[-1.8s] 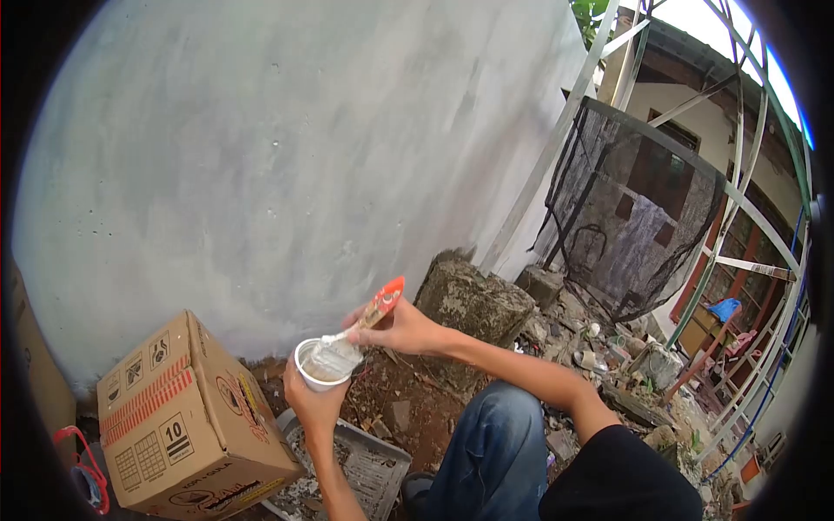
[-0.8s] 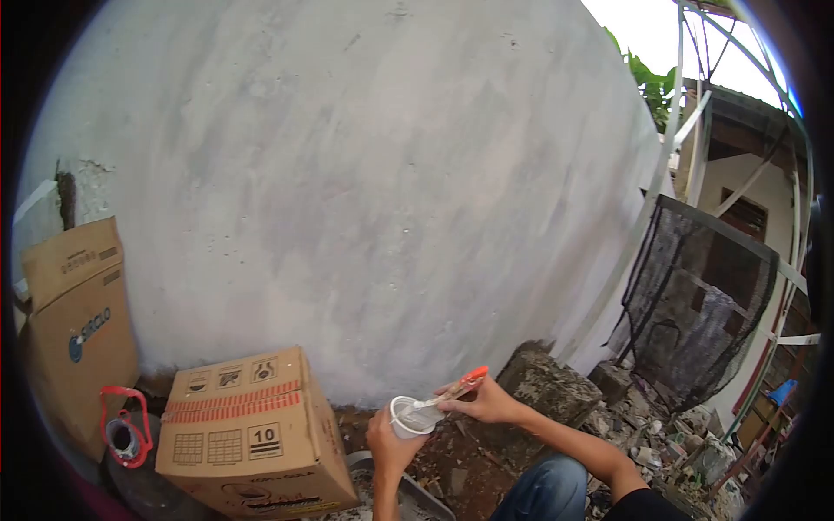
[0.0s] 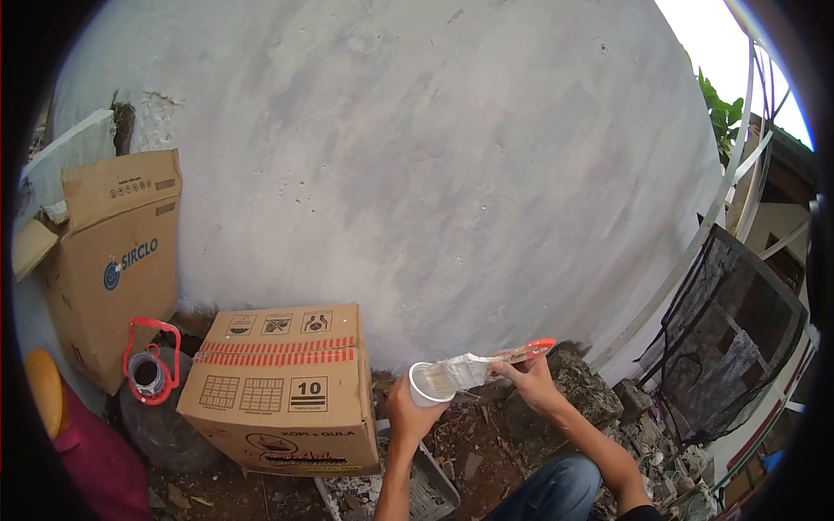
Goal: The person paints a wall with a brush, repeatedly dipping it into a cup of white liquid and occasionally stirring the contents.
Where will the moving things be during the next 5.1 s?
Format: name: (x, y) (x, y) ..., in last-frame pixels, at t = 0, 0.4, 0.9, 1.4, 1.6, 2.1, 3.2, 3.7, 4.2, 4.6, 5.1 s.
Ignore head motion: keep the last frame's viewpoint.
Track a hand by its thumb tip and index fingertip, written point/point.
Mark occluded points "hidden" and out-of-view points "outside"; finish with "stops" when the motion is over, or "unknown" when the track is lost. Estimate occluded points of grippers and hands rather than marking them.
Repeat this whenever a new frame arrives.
paintbrush with orange-tipped handle: (491, 365) (490, 339) (331, 196) (293, 218) (279, 291) (309, 183) (292, 228) (287, 282) (317, 184) (280, 228) (272, 288)
right hand: (495, 364)/(491, 358) (499, 338)/(493, 331) (324, 198)/(329, 193) (312, 230)/(288, 213) (292, 304)/(276, 287) (320, 191)/(304, 176) (292, 239)/(288, 227) (301, 298)/(282, 286) (329, 188)/(313, 180) (279, 232)/(280, 229) (283, 300)/(266, 289)

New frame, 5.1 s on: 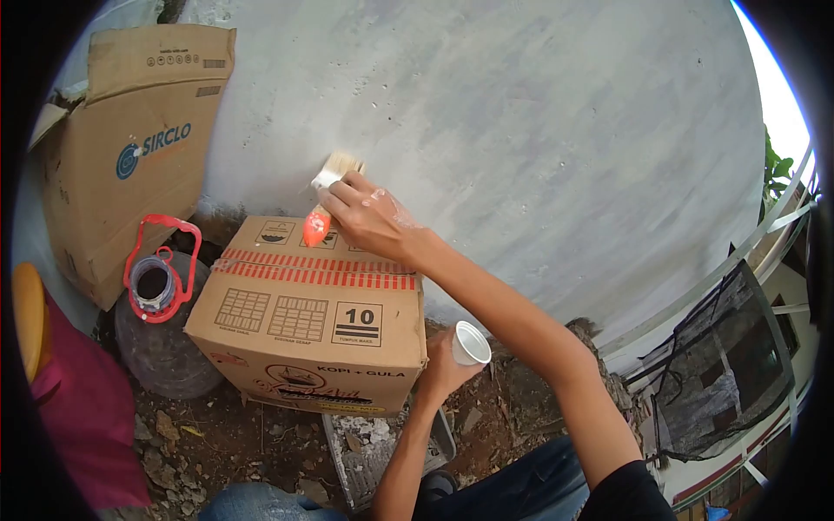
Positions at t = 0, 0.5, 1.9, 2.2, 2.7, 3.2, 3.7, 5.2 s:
paintbrush with orange-tipped handle: (328, 194) (465, 71) (515, 146) (461, 189) (394, 68) (311, 157) (494, 231) (526, 289)
white plastic cup: (469, 345) (467, 346) (470, 356) (492, 368) (512, 371) (494, 358) (482, 357) (458, 339)
left hand: (486, 361)/(466, 326) (481, 361)/(458, 326) (483, 374)/(465, 337) (498, 387)/(482, 346) (520, 389)/(504, 348) (506, 376)/(483, 333) (496, 372)/(478, 337) (483, 350)/(458, 316)
right hand: (339, 210)/(322, 193) (450, 72)/(461, 59) (505, 154)/(518, 149) (456, 193)/(466, 185) (396, 73)/(400, 61) (330, 165)/(303, 159) (500, 252)/(500, 227) (525, 293)/(522, 284)

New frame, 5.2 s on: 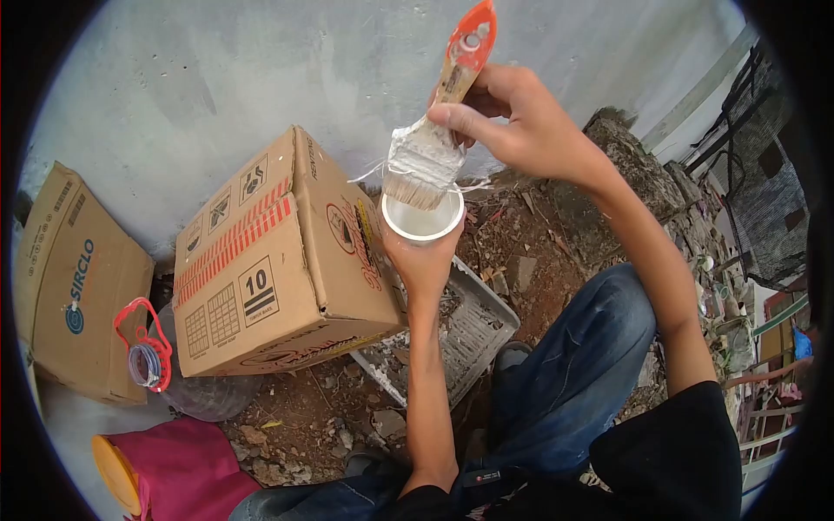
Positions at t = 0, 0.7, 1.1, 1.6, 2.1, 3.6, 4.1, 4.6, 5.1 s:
paintbrush with orange-tipped handle: (443, 115) (415, 205) (398, 204) (388, 215) (387, 235) (391, 213) (407, 156) (413, 139) (399, 156)
white plastic cup: (422, 214) (418, 216) (401, 219) (395, 230) (392, 229) (397, 224) (393, 211) (393, 208) (393, 216)
left hand: (463, 212)/(410, 184) (457, 214)/(387, 182) (441, 214)/(368, 190) (444, 216)/(350, 209) (440, 220)/(348, 215) (441, 213)/(356, 204) (438, 200)/(362, 183) (440, 200)/(359, 182) (443, 207)/(376, 189)
right hand: (438, 124)/(438, 111) (417, 215)/(423, 198) (410, 213)/(405, 193) (405, 225)/(395, 205) (421, 240)/(392, 225) (417, 224)/(398, 203) (411, 175)/(412, 143) (423, 151)/(419, 129) (391, 167)/(402, 155)

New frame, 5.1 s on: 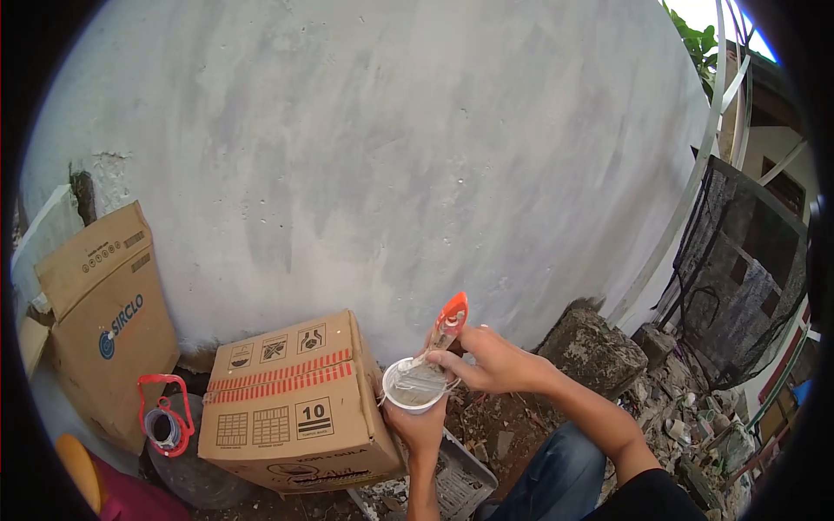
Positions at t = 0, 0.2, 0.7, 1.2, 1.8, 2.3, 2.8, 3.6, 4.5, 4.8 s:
paintbrush with orange-tipped handle: (434, 353) (435, 356) (434, 371) (441, 254) (414, 16) (347, 219) (353, 161) (329, 305) (339, 297) (304, 145)
right hand: (431, 359)/(433, 352) (431, 360)/(435, 356) (436, 390)/(429, 375) (439, 268)/(433, 242) (411, 14)/(406, 8) (361, 229)/(338, 207) (359, 166)/(346, 157) (342, 314)/(317, 302) (350, 301)/(328, 286) (301, 154)/(298, 143)

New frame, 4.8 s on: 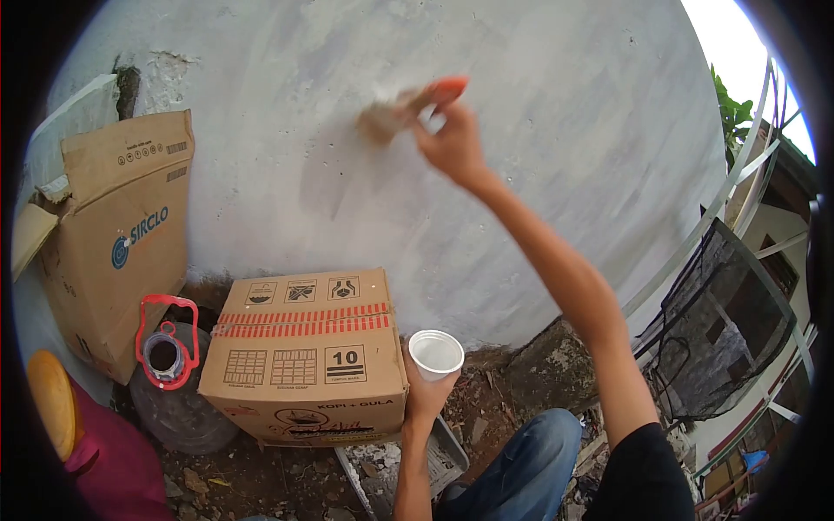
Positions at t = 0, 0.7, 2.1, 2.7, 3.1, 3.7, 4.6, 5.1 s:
paintbrush with orange-tipped handle: (410, 107) (330, 253) (557, 58) (477, 182) (546, 30) (386, 123) (449, 209) (513, 131)
right hand: (404, 114)/(405, 103) (342, 255)/(315, 250) (564, 56)/(560, 45) (487, 199)/(473, 174) (546, 28)/(543, 20) (404, 142)/(387, 126) (459, 220)/(453, 215) (514, 134)/(515, 125)

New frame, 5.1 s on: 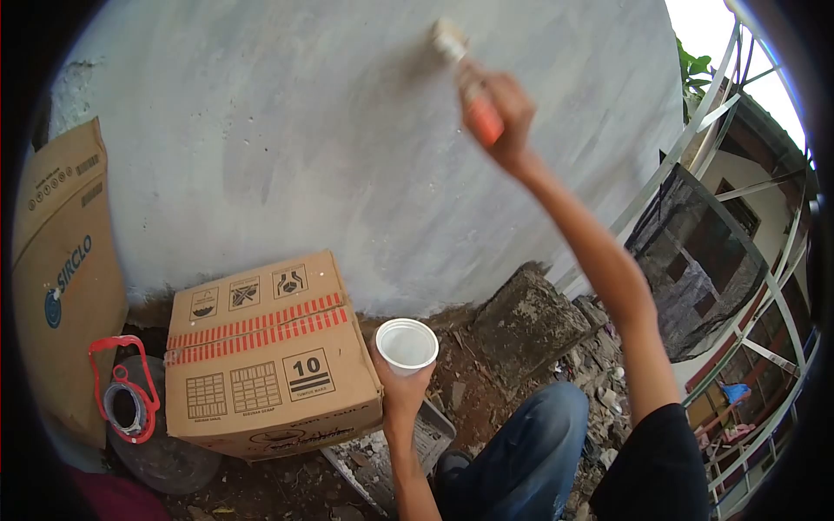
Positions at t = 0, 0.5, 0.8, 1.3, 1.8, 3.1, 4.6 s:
paintbrush with orange-tipped handle: (465, 77) (401, 290) (458, 333) (489, 307) (485, 308) (500, 317) (479, 353)
white plastic cup: (407, 346) (406, 365) (410, 363) (436, 364) (448, 369) (456, 379) (459, 367)
left hand: (433, 353)/(397, 331) (432, 371)/(398, 352) (433, 369)/(401, 346) (457, 370)/(433, 345) (462, 373)/(440, 349) (479, 395)/(458, 367) (471, 385)/(453, 331)
right hand: (466, 81)/(468, 70) (414, 306)/(395, 284) (457, 349)/(453, 322) (486, 311)/(488, 301) (485, 312)/(484, 308) (512, 309)/(495, 306) (480, 363)/(479, 348)

